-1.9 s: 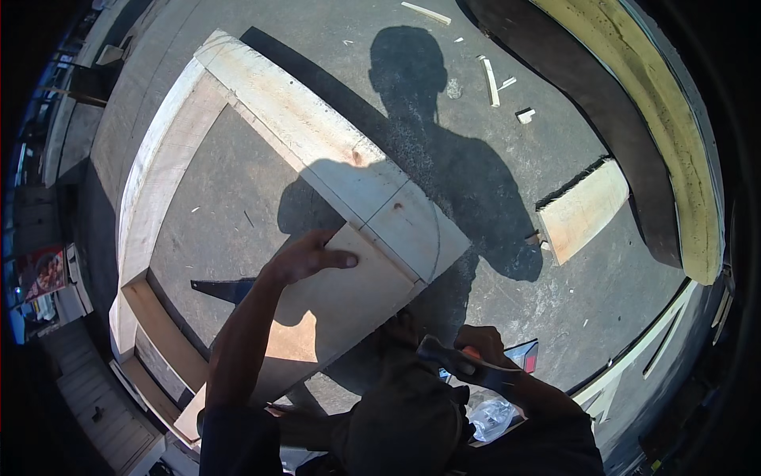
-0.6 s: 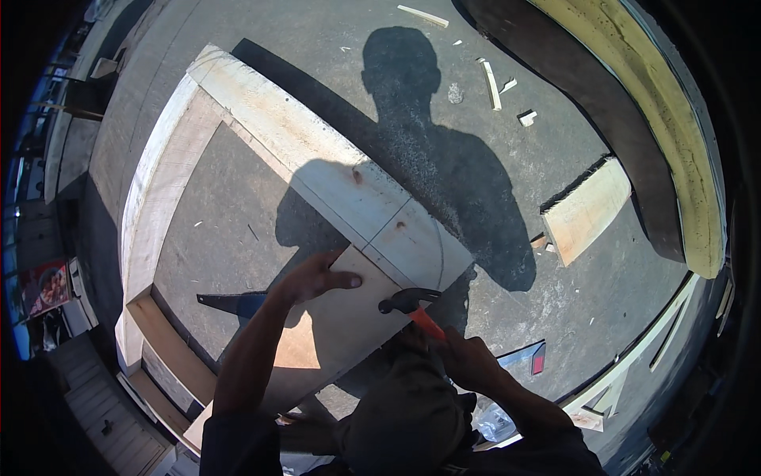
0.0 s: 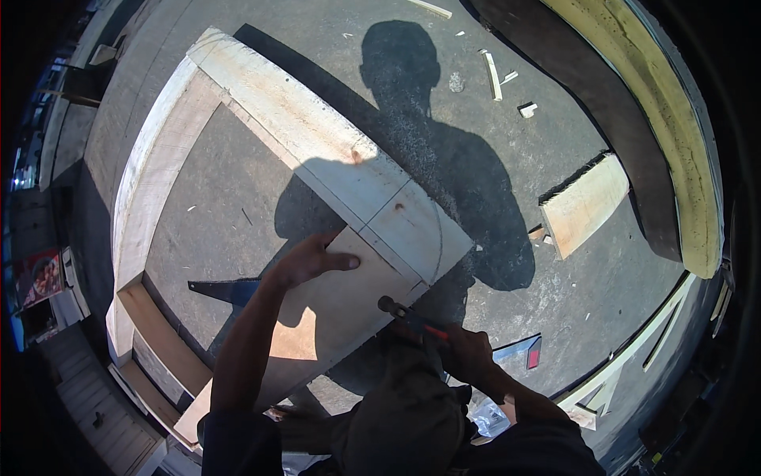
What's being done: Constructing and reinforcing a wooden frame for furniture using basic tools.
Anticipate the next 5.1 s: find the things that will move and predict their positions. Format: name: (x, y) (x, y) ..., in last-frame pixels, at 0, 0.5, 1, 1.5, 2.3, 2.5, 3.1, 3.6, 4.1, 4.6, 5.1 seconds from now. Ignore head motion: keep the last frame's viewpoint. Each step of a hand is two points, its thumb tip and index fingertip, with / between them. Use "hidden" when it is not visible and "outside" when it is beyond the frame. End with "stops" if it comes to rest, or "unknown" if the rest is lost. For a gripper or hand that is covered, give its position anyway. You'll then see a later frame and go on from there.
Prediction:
claw hammer with orange and black handle: (428, 328) (494, 335) (451, 342) (446, 331) (426, 282) (308, 275) (228, 399) (183, 401) (182, 400) (176, 387) (175, 387)
long tapered wooden board: (291, 337) (263, 338) stops
left hand: (357, 264)/(358, 241) (369, 335)/(356, 283) (368, 322)/(361, 284) (372, 316)/(365, 273) (365, 271)/(354, 228) (257, 302)/(237, 281) (231, 396)/(219, 392) (205, 416)/(200, 414) (204, 428)/(200, 429) (205, 429)/(200, 430) (212, 431)/(205, 432)
right hand: (434, 342)/(443, 330) (502, 327)/(489, 336) (461, 322)/(449, 327) (448, 321)/(437, 328) (411, 267)/(414, 288) (317, 280)/(325, 284) (240, 395)/(239, 383) (184, 397)/(179, 387) (190, 407)/(183, 390) (179, 386)/(175, 378) (195, 403)/(199, 390)

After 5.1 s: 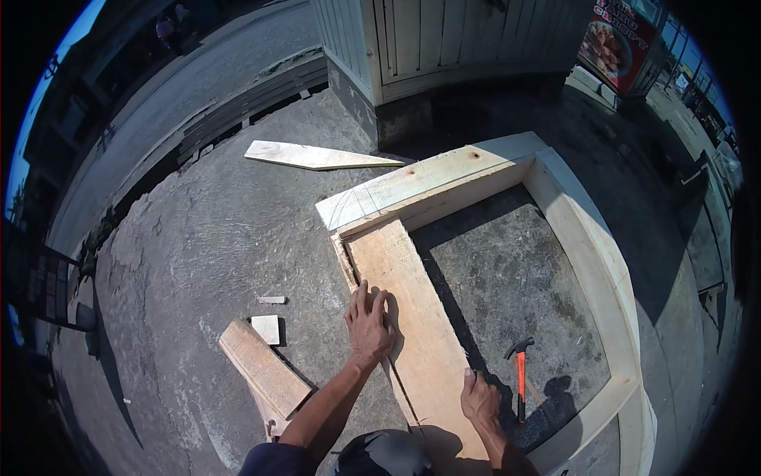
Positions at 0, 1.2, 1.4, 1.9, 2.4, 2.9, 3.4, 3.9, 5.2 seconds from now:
long tapered wooden board: (442, 411) (458, 401) (455, 403) (441, 396) (451, 401) (460, 395) (467, 395) (454, 388) outside
left hand: (384, 315)/(385, 291) (388, 321)/(391, 295) (387, 328)/(389, 296) (382, 322)/(390, 291) (383, 320)/(398, 293) (385, 309)/(386, 282) (399, 310)/(388, 285) (394, 303)/(380, 278) (506, 377)/(493, 365)
right hand: (468, 368)/(475, 373) (472, 369)/(474, 378) (462, 347)/(465, 357) (443, 325)/(455, 336) (451, 329)/(467, 342) (455, 323)/(469, 335) (465, 330)/(476, 341) (458, 317)/(471, 334) outside

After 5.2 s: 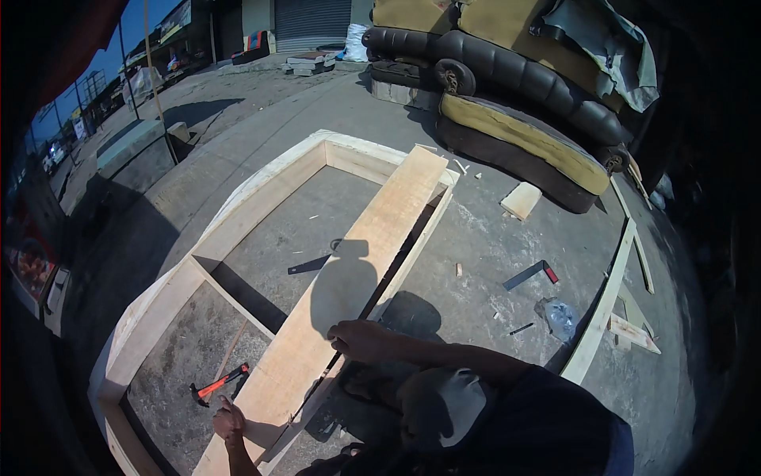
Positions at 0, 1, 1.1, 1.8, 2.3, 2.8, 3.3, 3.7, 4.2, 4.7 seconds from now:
long tapered wooden board: (319, 321) (373, 254) (373, 254) (384, 242) (335, 201) (333, 162) (322, 170) (345, 185) (350, 241) (362, 222)
hand saw with blue and orange handle: (316, 264) (316, 264) (316, 264) (316, 264) (359, 260) (344, 281) (333, 241) (443, 236) (506, 217) (475, 149)
left hand: (222, 398)/(224, 408) (200, 338)/(198, 340) (199, 337)/(198, 339) (312, 265)/(303, 279) (272, 239)/(266, 235) (284, 218)/(295, 223) (264, 234)/(265, 244) (283, 240)/(279, 253) (307, 251)/(301, 255) (321, 226)/(316, 237)
right hand: (334, 343)/(332, 335) (420, 290)/(418, 289) (418, 289)/(416, 287) (434, 294)/(432, 296) (399, 242)/(397, 241) (386, 265)/(383, 258) (382, 231)/(388, 225) (488, 243)/(493, 249) (571, 252)/(575, 252) (527, 173)/(536, 175)

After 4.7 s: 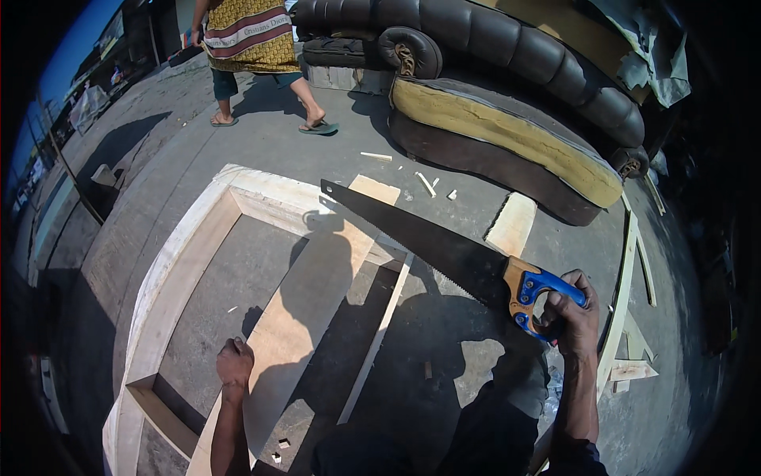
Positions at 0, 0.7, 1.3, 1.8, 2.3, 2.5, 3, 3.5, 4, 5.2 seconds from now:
long tapered wooden board: (283, 339) (306, 290) (324, 246) (323, 246) (320, 238) (326, 238) (325, 245) (318, 238) (318, 239) (322, 230)
hand saw with blue and orange handle: (452, 253) (421, 188) (416, 189) (367, 193) (417, 198) (374, 193) (364, 184) (435, 192) (422, 183) (419, 189)
left hand: (238, 336)/(237, 346) (344, 192)/(335, 201) (347, 191)/(340, 206) (344, 199)/(338, 213) (335, 202)/(329, 215) (345, 198)/(340, 210) (346, 203)/(342, 214) (338, 204)/(333, 212) stops
right hand: (550, 294)/(563, 284) (459, 210)/(449, 185) (463, 201)/(446, 178) (416, 201)/(402, 186) (469, 206)/(451, 186) (423, 202)/(409, 183) (424, 198)/(411, 180) (462, 195)/(445, 172) (471, 190)/(453, 169) (468, 192)/(451, 174)

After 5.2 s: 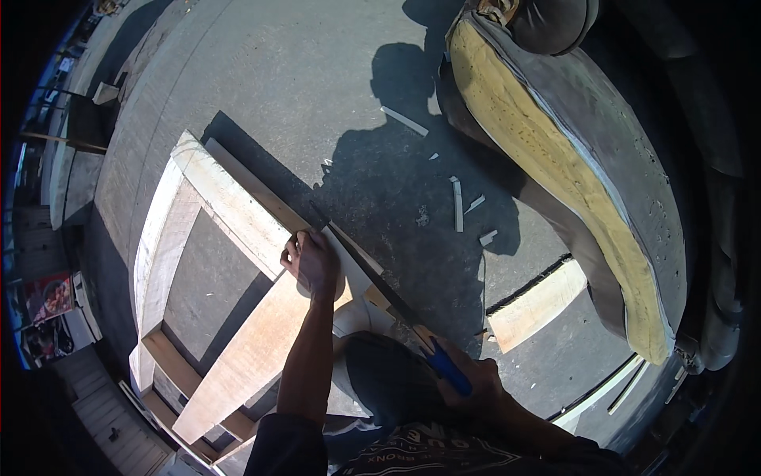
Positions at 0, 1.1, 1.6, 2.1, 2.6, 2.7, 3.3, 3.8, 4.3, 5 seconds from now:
hand saw with blue and orange handle: (398, 306) (427, 333) (400, 311) (356, 246) (350, 265) (430, 330) (351, 248) (378, 282) (423, 325) (386, 298)
right hand: (441, 373)/(443, 333) (469, 403)/(468, 367) (449, 381)/(448, 337) (401, 317)/(401, 274) (400, 348)/(398, 304) (486, 408)/(490, 367) (396, 317)/(393, 277) (423, 346)/(422, 305) (476, 399)/(484, 362) (433, 365)/(435, 327)

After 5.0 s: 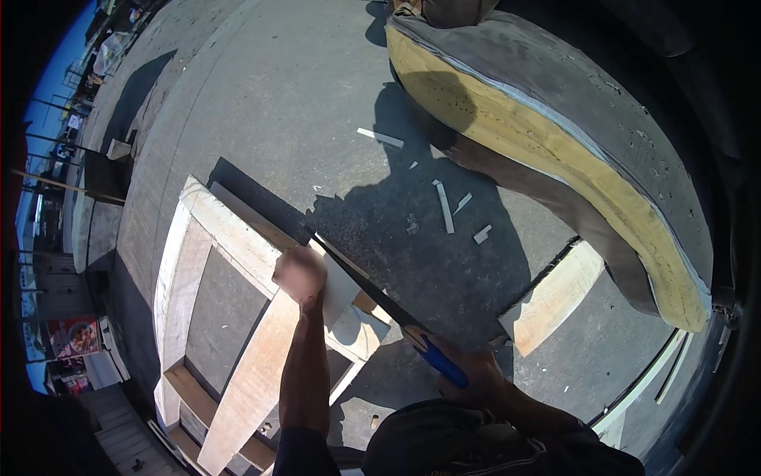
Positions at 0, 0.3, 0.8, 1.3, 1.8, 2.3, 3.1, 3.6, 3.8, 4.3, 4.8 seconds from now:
long tapered wooden board: (256, 378) (272, 368) (253, 378) (243, 406) (249, 425) (260, 445) (292, 406) (285, 409) (269, 433) (264, 442) (264, 438)
hand saw with blue and orange handle: (383, 302) (385, 263) (463, 281) hidden hidden hidden (274, 469) stops
left hand: (303, 243)/(300, 249) (335, 237)/(331, 243) (318, 258)/(307, 246) (217, 405)/(208, 400) (214, 423)/(223, 427) (225, 442)/(232, 446) (227, 441)/(229, 443) (223, 453)/(229, 458) (223, 435)/(231, 440) (227, 439)/(238, 444) (220, 438)/(230, 440)
right hand: (438, 370)/(434, 327) (468, 364)/(466, 325) (484, 338)/(476, 311) (255, 316)/(263, 301) (296, 318)/(313, 306) (279, 355)/(291, 348) (257, 382)/(274, 375) (250, 392)/(262, 385) (255, 395)/(245, 379) (265, 451)/(244, 441) (255, 439)/(242, 424)

